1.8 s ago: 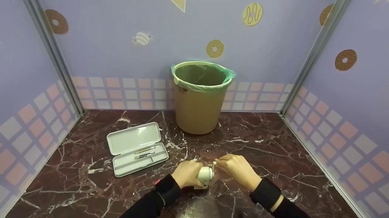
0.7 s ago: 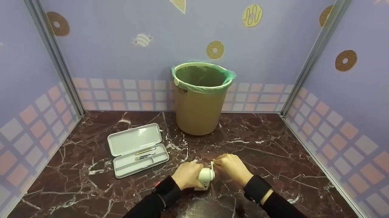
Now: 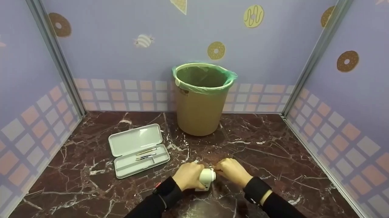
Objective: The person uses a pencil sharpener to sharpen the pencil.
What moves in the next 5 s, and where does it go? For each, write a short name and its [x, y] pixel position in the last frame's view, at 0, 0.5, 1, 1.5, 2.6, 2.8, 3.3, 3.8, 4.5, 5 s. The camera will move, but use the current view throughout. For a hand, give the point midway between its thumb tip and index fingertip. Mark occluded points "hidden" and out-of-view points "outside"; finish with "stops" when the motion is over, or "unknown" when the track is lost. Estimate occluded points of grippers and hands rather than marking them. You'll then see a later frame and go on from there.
right hand: [213, 170] [216, 175] [215, 179] [214, 187] [220, 188] [219, 187] [218, 177] [217, 166] stops

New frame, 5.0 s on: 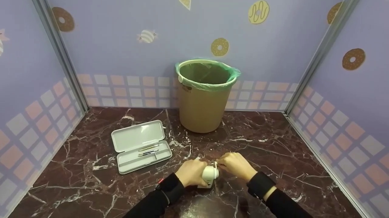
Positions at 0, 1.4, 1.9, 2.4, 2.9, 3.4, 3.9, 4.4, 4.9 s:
right hand: [217, 163] [217, 181] [218, 187] [220, 185] [220, 173] [219, 165] [218, 160] [217, 159] [217, 169]

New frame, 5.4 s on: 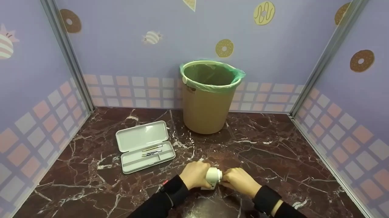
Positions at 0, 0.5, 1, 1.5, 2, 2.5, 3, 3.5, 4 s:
right hand: [221, 181] [222, 186] [225, 190] [225, 189] [227, 188] [226, 186] [228, 175] [225, 163] [221, 165]

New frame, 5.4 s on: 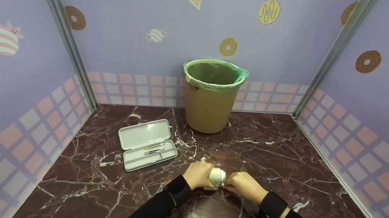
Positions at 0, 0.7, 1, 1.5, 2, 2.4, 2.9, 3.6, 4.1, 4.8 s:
right hand: [223, 185] [225, 190] [227, 182] [226, 170] [225, 163] [224, 161] [223, 164] [226, 176] [224, 183] [226, 189]

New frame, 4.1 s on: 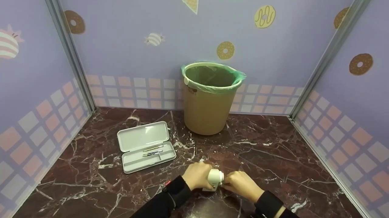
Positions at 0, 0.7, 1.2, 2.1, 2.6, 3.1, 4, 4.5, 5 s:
right hand: [222, 184] [224, 190] [224, 189] [223, 164] [222, 164] [222, 173] [222, 188] [223, 191] [225, 189]

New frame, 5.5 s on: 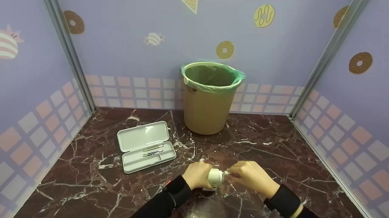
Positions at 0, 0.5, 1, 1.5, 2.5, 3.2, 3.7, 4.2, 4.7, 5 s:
left hand: [208, 180] [207, 180] [207, 179] [208, 180] [207, 179] [209, 179] [209, 179] [211, 175] [197, 174] [196, 173]
right hand: [225, 173] [223, 162] [223, 166] [225, 178] [221, 184] [212, 174] [212, 178] stops

